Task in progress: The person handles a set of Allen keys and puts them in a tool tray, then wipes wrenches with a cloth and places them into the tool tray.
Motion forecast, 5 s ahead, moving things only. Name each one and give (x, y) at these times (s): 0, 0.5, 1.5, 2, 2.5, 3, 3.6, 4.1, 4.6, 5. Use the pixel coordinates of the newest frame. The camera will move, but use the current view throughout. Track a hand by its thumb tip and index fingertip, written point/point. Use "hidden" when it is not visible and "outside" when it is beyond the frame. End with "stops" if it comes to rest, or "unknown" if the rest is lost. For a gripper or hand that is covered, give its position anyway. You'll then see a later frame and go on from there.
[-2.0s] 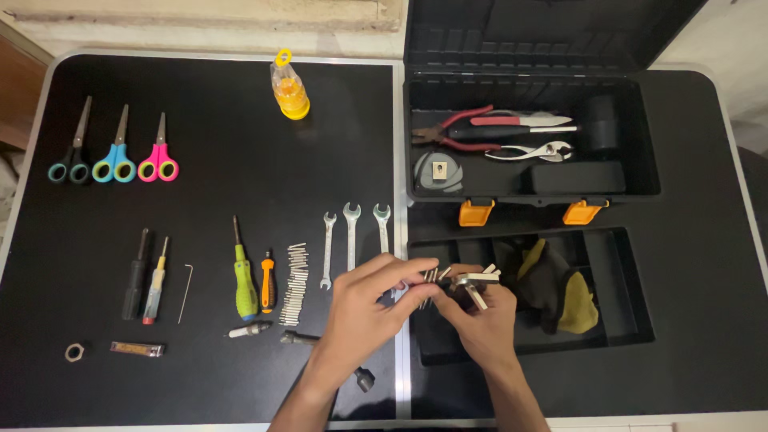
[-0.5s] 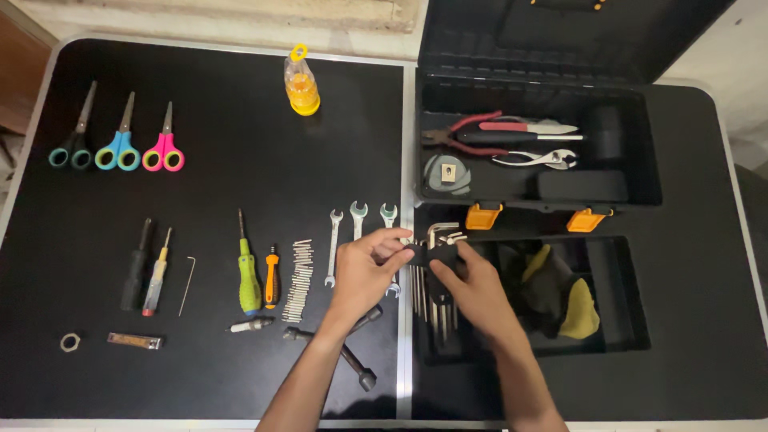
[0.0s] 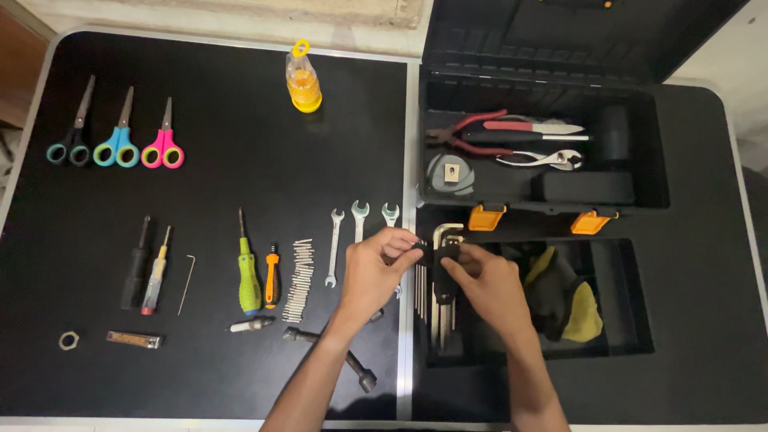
small thin Allen key: (187, 283) (187, 283) (145, 268) (164, 269) (273, 279) (399, 291) (450, 283) (427, 275) (443, 267) (438, 268)
black and yellow cloth: (562, 296) (562, 296) (562, 296) (562, 296) (562, 296) (562, 296) (562, 296) (547, 291) (464, 289) (445, 290)
left hand: (418, 252)/(413, 238) (418, 255)/(410, 236) (166, 283)/(158, 278) (153, 280)/(150, 285) (174, 265)/(171, 265) (387, 297)/(389, 295) (453, 298)/(457, 287) (425, 285)/(437, 276) (434, 292)/(442, 268) (434, 299)/(424, 286)
right hand: (447, 263)/(458, 248) (445, 266)/(458, 245) (304, 301)/(299, 283) (299, 298)/(294, 281) (308, 296)/(304, 279) (412, 286)/(409, 273) (469, 289)/(470, 270) (543, 284)/(565, 267) (496, 287)/(487, 250) (446, 294)/(448, 265)

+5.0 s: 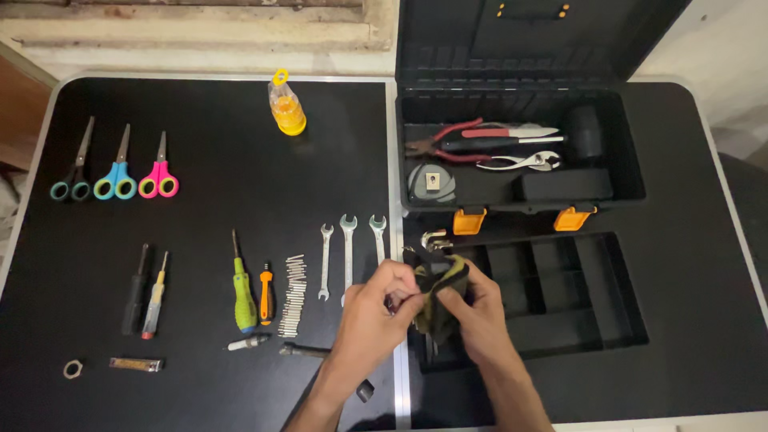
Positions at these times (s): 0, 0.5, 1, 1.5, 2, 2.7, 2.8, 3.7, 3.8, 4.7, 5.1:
small thin Allen key: (423, 268) (416, 269) (409, 270) (436, 289) (447, 293) (442, 285) (442, 289) (396, 274) (379, 253) (419, 298) (408, 290)
black and yellow cloth: (439, 294) (436, 281) (454, 279) (446, 283) (464, 289) (449, 286) (449, 286) (428, 322) (432, 323) (428, 313) (420, 323)
left hand: (422, 299)/(411, 287) (419, 299)/(403, 295) (397, 285)/(382, 290) (434, 296)/(427, 289) (439, 304)/(430, 295) (435, 291)/(423, 284) (439, 295)/(427, 285) (367, 247)/(364, 250) (357, 240)/(354, 247) (424, 271)/(426, 263) (402, 268)/(405, 261)
right hand: (436, 294)/(436, 267) (442, 270)/(442, 256) (493, 261)/(479, 255) (452, 278)/(450, 262) (470, 268)/(474, 270) (465, 271)/(457, 263) (460, 275)/(451, 266) (424, 315)/(430, 312) (435, 312)/(440, 309) (425, 305)/(432, 300) (418, 311)/(422, 305)

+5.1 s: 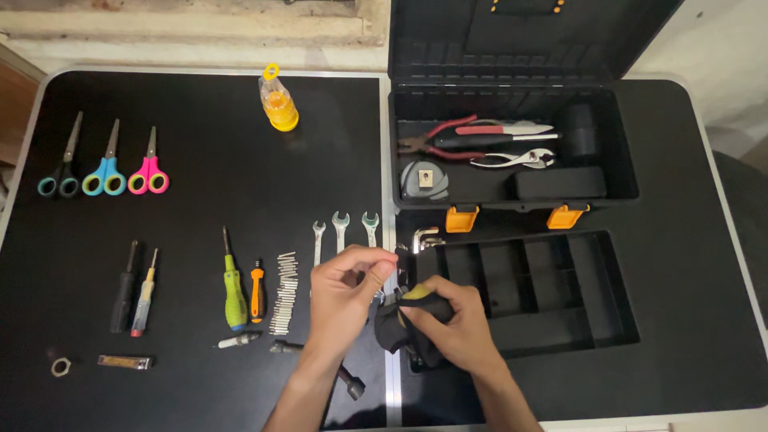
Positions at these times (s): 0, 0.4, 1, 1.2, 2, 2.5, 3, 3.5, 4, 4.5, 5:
Allen key set in black holder: (420, 265) (420, 265) (420, 265) (420, 265) (420, 265) (420, 265) (420, 265) (420, 265) (420, 265) (420, 265) (396, 262)
small thin Allen key: (397, 288) (398, 273) (401, 277) (402, 278) (401, 273) (401, 273) (418, 254) (404, 280) hidden hidden hidden
black and yellow cloth: (412, 320) (414, 323) (415, 303) (417, 305) (418, 301) (416, 306) (441, 280) (434, 283) (480, 300) (511, 273) (517, 285)
left hand: (391, 265)/(394, 259) (390, 258)/(392, 255) (400, 261)/(406, 259) (404, 257)/(407, 257) (398, 254)/(399, 248) (395, 248)/(400, 244) (408, 259)/(416, 252) (418, 279)/(409, 270) (365, 272)/(384, 254) (378, 252)/(382, 241) (404, 256)/(394, 244)
right hand: (408, 308)/(412, 302) (418, 298)/(416, 301) (427, 277)/(416, 267) (410, 288)/(406, 276) (411, 281)/(411, 276) (411, 285)/(415, 283) (469, 261)/(464, 234) (433, 274)/(441, 256) (522, 268)/(530, 245) (494, 263)/(521, 236) (426, 268)/(444, 248)

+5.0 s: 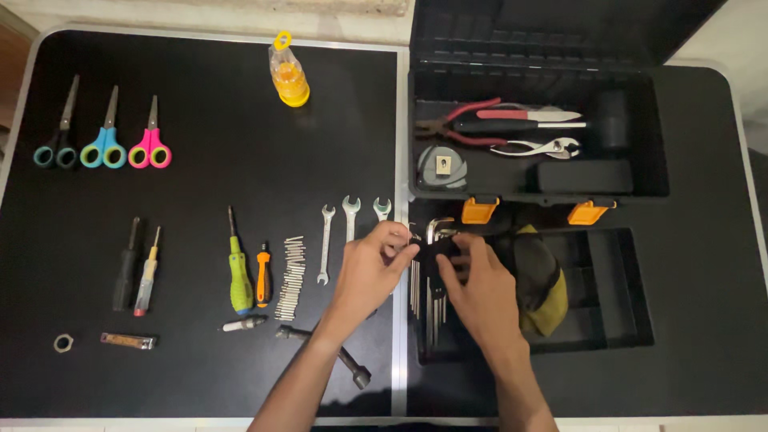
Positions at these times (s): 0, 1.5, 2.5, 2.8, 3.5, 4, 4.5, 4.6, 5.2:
Allen key set in black holder: (431, 271) (448, 285) (447, 287) (447, 288) (448, 283) (450, 280) (447, 286) stops
small thin Allen key: hidden (406, 270) (408, 272) (400, 256) (417, 276) (422, 269) hidden hidden hidden
left hand: (417, 245)/(407, 233) (383, 252)/(382, 234) (401, 252)/(393, 235) (410, 256)/(398, 235) (426, 283)/(419, 254) (420, 276)/(417, 257) (433, 297)/(432, 258) (433, 298)/(436, 266) (441, 310)/(437, 293)
right hand: (440, 259)/(460, 239) (429, 293)/(467, 273) (428, 292)/(466, 267) (424, 293)/(463, 267) (432, 290)/(464, 267) (435, 285)/(465, 259) (441, 294)/(460, 256) (445, 296)/(454, 252) (465, 295)/(454, 248)

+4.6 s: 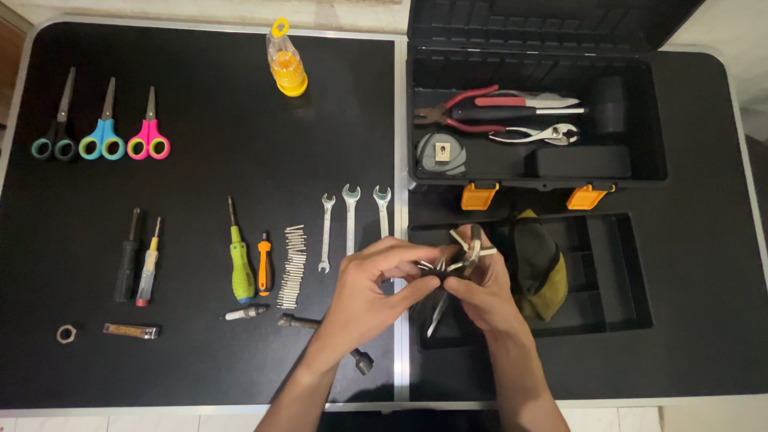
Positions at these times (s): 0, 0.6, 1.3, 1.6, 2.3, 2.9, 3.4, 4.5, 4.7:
left hand: (435, 284)/(437, 252) (443, 296)/(438, 279) (444, 289)/(454, 260) (443, 289)/(456, 264) (423, 275)/(445, 269) (427, 269)/(441, 261) (431, 282)/(435, 260) (447, 279)/(448, 240) (446, 272)/(439, 241)
right hand: (446, 282)/(455, 239) (466, 281)/(454, 235) (463, 277)/(471, 237) (458, 279)/(469, 240) (454, 275)/(456, 243) (446, 271)/(461, 245) (453, 273)/(465, 245) (486, 254)/(465, 242) (490, 260)/(470, 248)

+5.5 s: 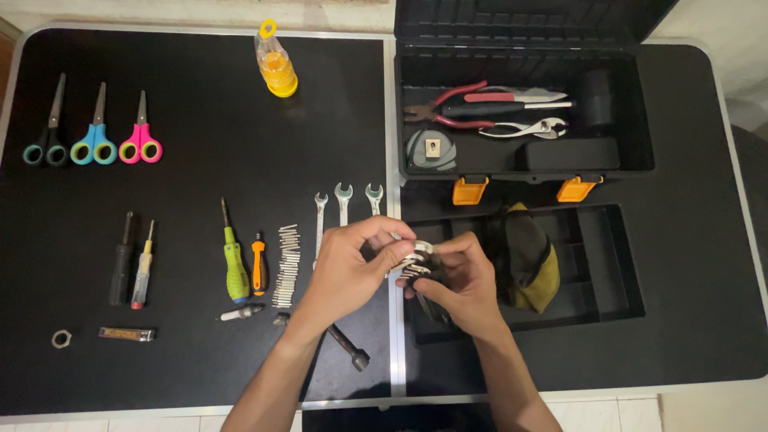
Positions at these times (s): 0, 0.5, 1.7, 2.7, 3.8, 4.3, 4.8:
Allen key set in black holder: (421, 270) (431, 264) (435, 262) (431, 260) (397, 267) (393, 262) (406, 255)
left hand: (411, 245)/(411, 236) (407, 256)/(408, 232) (409, 254)/(402, 247) (411, 253)/(401, 221) (382, 253)/(382, 239) (362, 249)/(364, 237) (379, 248)/(379, 239)
right hand: (417, 280)/(434, 252) (430, 264)/(449, 241) (431, 263)/(449, 234) (428, 255)/(441, 228) (427, 295)/(413, 261) (520, 250)/(534, 223) (544, 260)/(555, 236)

